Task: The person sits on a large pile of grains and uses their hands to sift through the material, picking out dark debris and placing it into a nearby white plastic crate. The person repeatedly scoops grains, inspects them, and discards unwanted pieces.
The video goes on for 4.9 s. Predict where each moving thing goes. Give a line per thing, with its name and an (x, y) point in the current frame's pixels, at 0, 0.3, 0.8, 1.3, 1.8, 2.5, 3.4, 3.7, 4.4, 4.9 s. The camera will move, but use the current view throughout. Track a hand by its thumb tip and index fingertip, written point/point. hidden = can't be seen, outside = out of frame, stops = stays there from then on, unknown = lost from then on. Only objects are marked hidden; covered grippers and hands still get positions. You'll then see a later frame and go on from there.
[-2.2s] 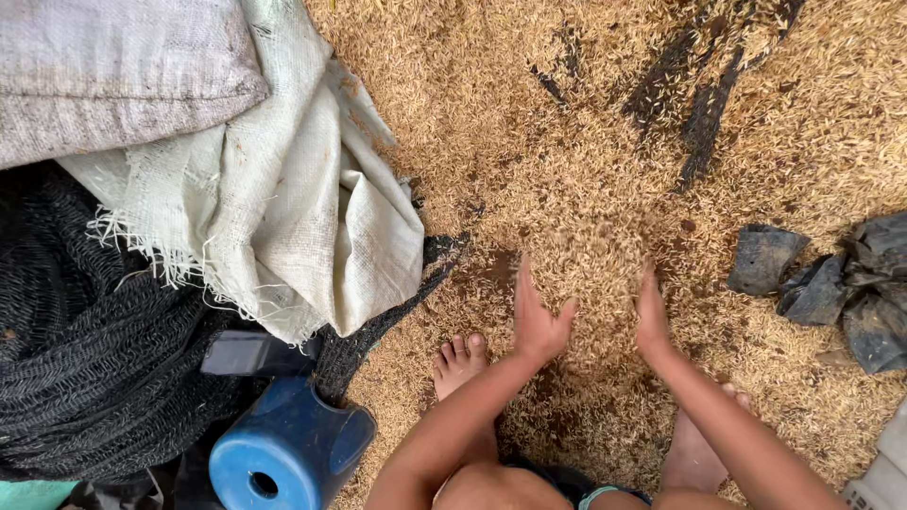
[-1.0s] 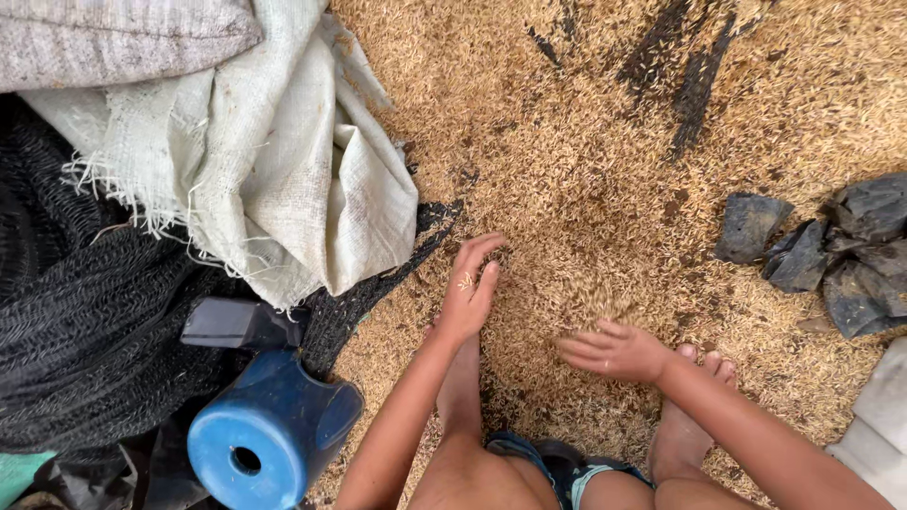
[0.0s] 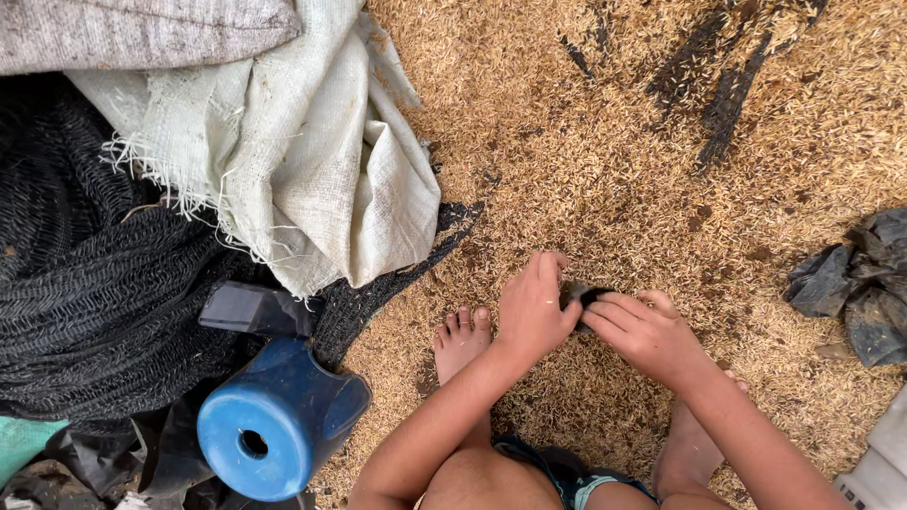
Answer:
small black plastic planting bag: (588, 297) (585, 295) (590, 284) (588, 285) (604, 290) (597, 269) (601, 270) (600, 273) (595, 269) (590, 269)
piece of black mesh netting: (711, 85) (711, 85) (711, 85) (711, 85) (711, 85) (711, 85) (730, 71) (722, 74) (814, 48) (851, 53)
left hand: (575, 297)/(565, 263) (563, 295)/(566, 290) (564, 295)/(576, 268) (582, 305)/(580, 276) (599, 303)/(597, 269) (577, 300)/(580, 258) (586, 286)/(590, 258) (585, 288)/(587, 255) (572, 294)/(577, 261) (566, 299)/(571, 264)
right hand: (609, 330)/(593, 318) (628, 278)/(620, 253) (627, 303)/(628, 267) (606, 289)/(626, 248) (626, 290)/(637, 254) (613, 249)/(603, 242) (620, 274)/(620, 231) (593, 307)/(588, 252) outside (711, 352)/(740, 357)

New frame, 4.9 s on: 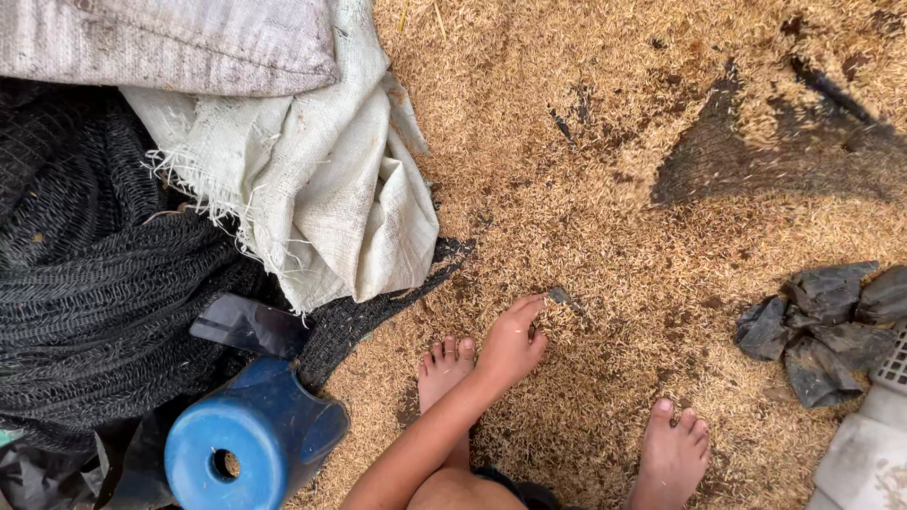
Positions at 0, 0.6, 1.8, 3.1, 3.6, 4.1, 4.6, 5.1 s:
piece of black mesh netting: (765, 153) (717, 165) stops
left hand: (535, 335)/(542, 304) (538, 330)/(547, 297) (546, 330)/(556, 291) (566, 301)/(568, 279) (557, 298)/(565, 292) (544, 297)/(533, 306) (534, 291)/(524, 302) (539, 303)/(533, 314)
right hand: (664, 401)/(691, 409) (569, 359)/(598, 298) (568, 325)/(557, 312) (547, 381)/(562, 315) (568, 355)/(556, 313) (585, 345)/(552, 311) (578, 341)/(545, 316) (585, 296)/(579, 294)

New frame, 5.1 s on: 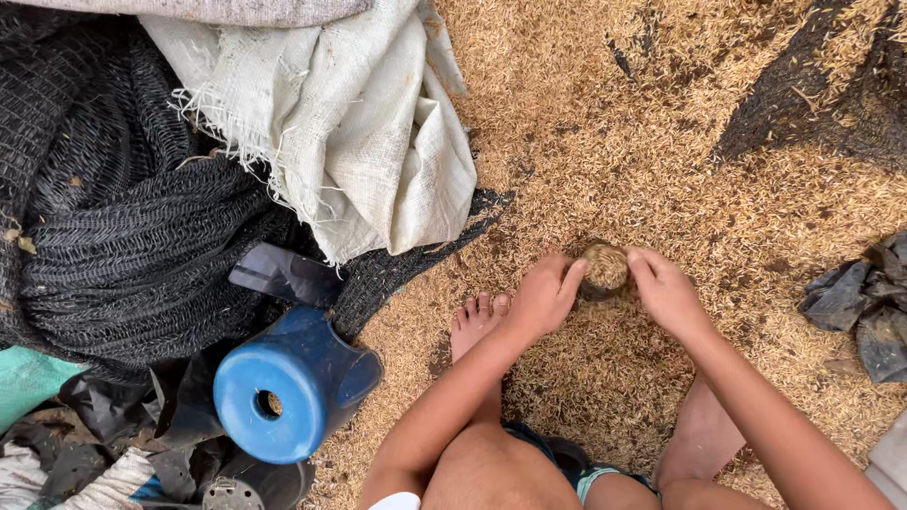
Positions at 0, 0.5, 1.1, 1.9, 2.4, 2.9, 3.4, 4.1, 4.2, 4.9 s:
small black plastic planting bag: (604, 271) (599, 279) (591, 279) (596, 279) (593, 289) (599, 282) (591, 282) stops
left hand: (579, 263)/(571, 275) (582, 246)/(572, 247) (569, 258)/(558, 267) (586, 268)/(574, 272) (614, 267)/(617, 266) (599, 257)/(604, 253) (579, 277)/(562, 279) (590, 283)/(564, 267) (599, 280)/(572, 259) (576, 278)/(559, 277)
right hand: (630, 257)/(622, 255) (615, 285)/(626, 267) (610, 299)/(619, 266) (600, 322)/(586, 280) (601, 329)/(594, 274) (642, 270)/(633, 242) (621, 294)/(614, 273) (653, 272)/(646, 244) (646, 300)/(658, 266) (625, 292)/(619, 275)

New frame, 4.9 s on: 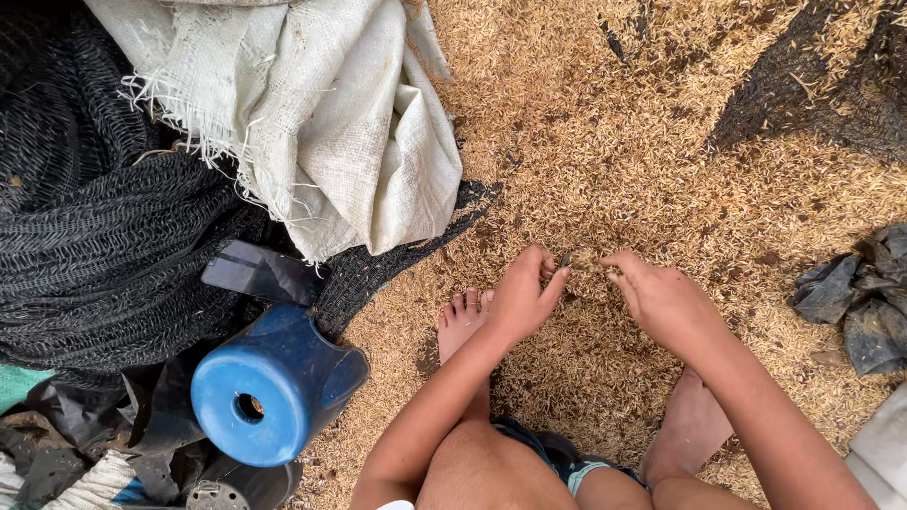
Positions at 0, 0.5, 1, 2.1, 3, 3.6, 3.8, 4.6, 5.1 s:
small black plastic planting bag: (581, 275) (586, 276) (574, 272) (593, 263) (593, 263) (593, 263) (593, 263) outside (893, 433)
black smartphone: (261, 272) (261, 272) (261, 272) (240, 259) (260, 257) (255, 264) stops
left hand: (566, 270)/(548, 269) (576, 281)/(571, 257) (570, 271)/(562, 278) (297, 224)/(227, 262) (334, 233)/(270, 272) (322, 238)/(259, 281) (331, 254)/(266, 280) (460, 295)/(470, 273) (452, 291)/(461, 268)
right hand: (615, 284)/(609, 266) (600, 292)/(606, 262) (567, 325)/(583, 254) (610, 291)/(622, 225) (620, 291)/(630, 226) (645, 255)/(657, 217) (627, 250)/(627, 234) outside outside

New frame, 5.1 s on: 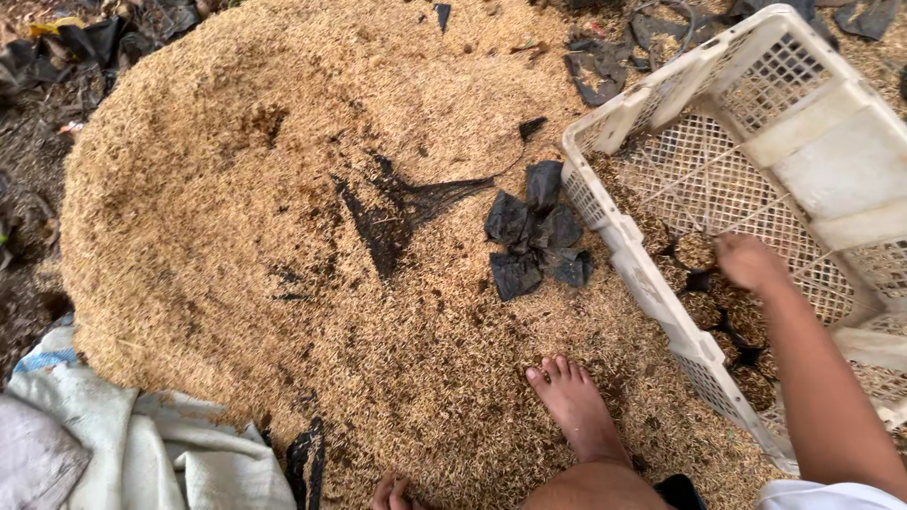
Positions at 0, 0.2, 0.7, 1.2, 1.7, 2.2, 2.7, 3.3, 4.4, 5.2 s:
left hand: (413, 494)/(403, 469) (421, 498)/(408, 476) (382, 415)/(355, 400) (308, 270)/(269, 250) (318, 218)/(259, 224) (276, 208)/(244, 217) (355, 245)/(309, 251) (406, 349)/(432, 368) (444, 391)/(424, 383) (469, 387)/(424, 399)
right hand: (713, 234)/(721, 230) (700, 234)/(728, 223) (482, 307)/(468, 292) (358, 153)/(345, 137) (314, 166)/(328, 151) (301, 173)/(314, 172) (372, 234)/(361, 199) (452, 320)/(477, 307) (457, 381)/(460, 345) (474, 376)/(479, 349)

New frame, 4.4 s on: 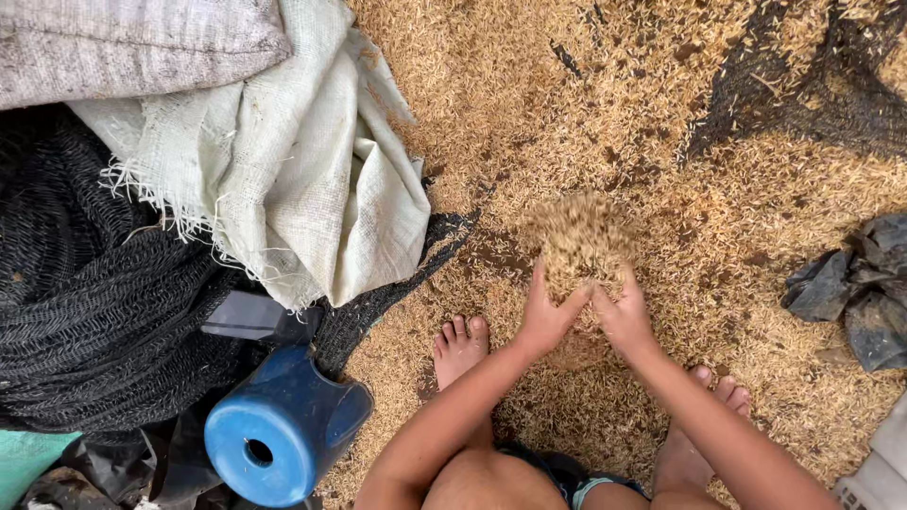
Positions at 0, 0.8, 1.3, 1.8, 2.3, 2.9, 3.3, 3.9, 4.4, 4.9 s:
small black plastic planting bag: (818, 286) (818, 286) (818, 286) (741, 286) (607, 272) (576, 281) (570, 289) (570, 303) (554, 307) (558, 293)
left hand: (587, 290)/(561, 258) (607, 307)/(549, 270) (573, 322)/(549, 262) (627, 322)/(614, 309) (602, 278)/(596, 259) (560, 296)/(572, 287) (553, 305)/(563, 265) (560, 317)/(561, 276) (556, 322)/(560, 272) (550, 292)/(531, 253)
right hand: (593, 287)/(618, 257) (608, 295)/(626, 274) (660, 314)/(686, 272) (763, 303)/(773, 296) (621, 300)/(619, 278) (600, 344)/(558, 318) (628, 325)/(628, 284) (577, 319)/(594, 269) (570, 319)/(559, 310) (594, 281)/(593, 237)

